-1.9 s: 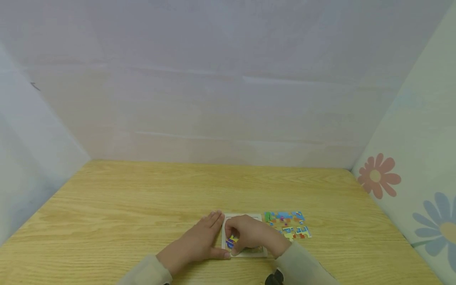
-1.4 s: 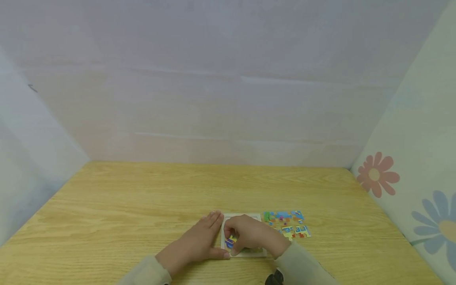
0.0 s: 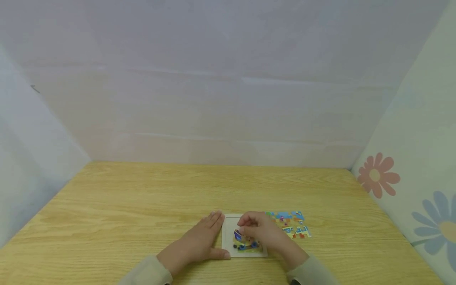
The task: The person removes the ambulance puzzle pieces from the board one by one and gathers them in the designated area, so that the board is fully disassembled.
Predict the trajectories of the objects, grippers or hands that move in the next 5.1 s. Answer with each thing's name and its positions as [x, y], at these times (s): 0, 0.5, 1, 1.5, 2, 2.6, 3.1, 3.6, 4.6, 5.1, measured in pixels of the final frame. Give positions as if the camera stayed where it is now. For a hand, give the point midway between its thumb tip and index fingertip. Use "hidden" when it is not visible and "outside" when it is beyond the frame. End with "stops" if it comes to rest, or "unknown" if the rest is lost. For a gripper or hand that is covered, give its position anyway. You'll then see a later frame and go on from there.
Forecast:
yellow puzzle piece with purple-blue bumper stripe: [239, 238] [253, 241] [267, 245] [277, 251] stops
right hand: [233, 229] [246, 232] [261, 235] [270, 243] [272, 245] [272, 245] [266, 237] [249, 237] [235, 245] [234, 246]

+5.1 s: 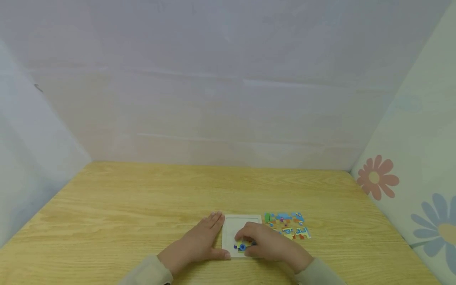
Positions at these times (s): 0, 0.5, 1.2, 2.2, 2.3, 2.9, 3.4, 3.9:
puzzle piece with blue wheel and dark blue tab: [242, 247] [242, 247] [242, 246] [243, 245] [243, 244] [243, 242] [251, 239] [265, 243]
right hand: [234, 247] [235, 249] [236, 248] [237, 242] [236, 242] [236, 237] [242, 231] [257, 236]

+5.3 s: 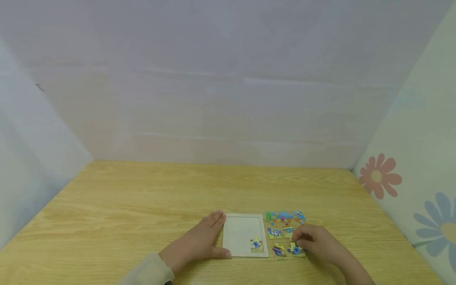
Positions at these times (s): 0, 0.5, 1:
right hand: [288, 242] [287, 239] [282, 228]

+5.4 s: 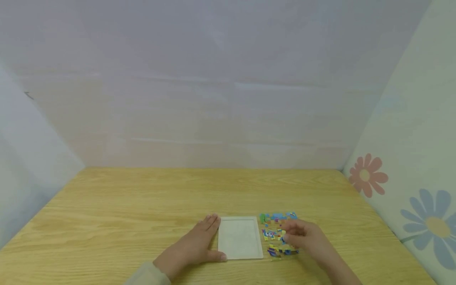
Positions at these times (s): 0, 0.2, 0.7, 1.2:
corner puzzle piece with blue wheel and red marks: [284, 239] [292, 241] [308, 246] [305, 247]
right hand: [277, 233] [284, 232] [300, 239] [298, 242]

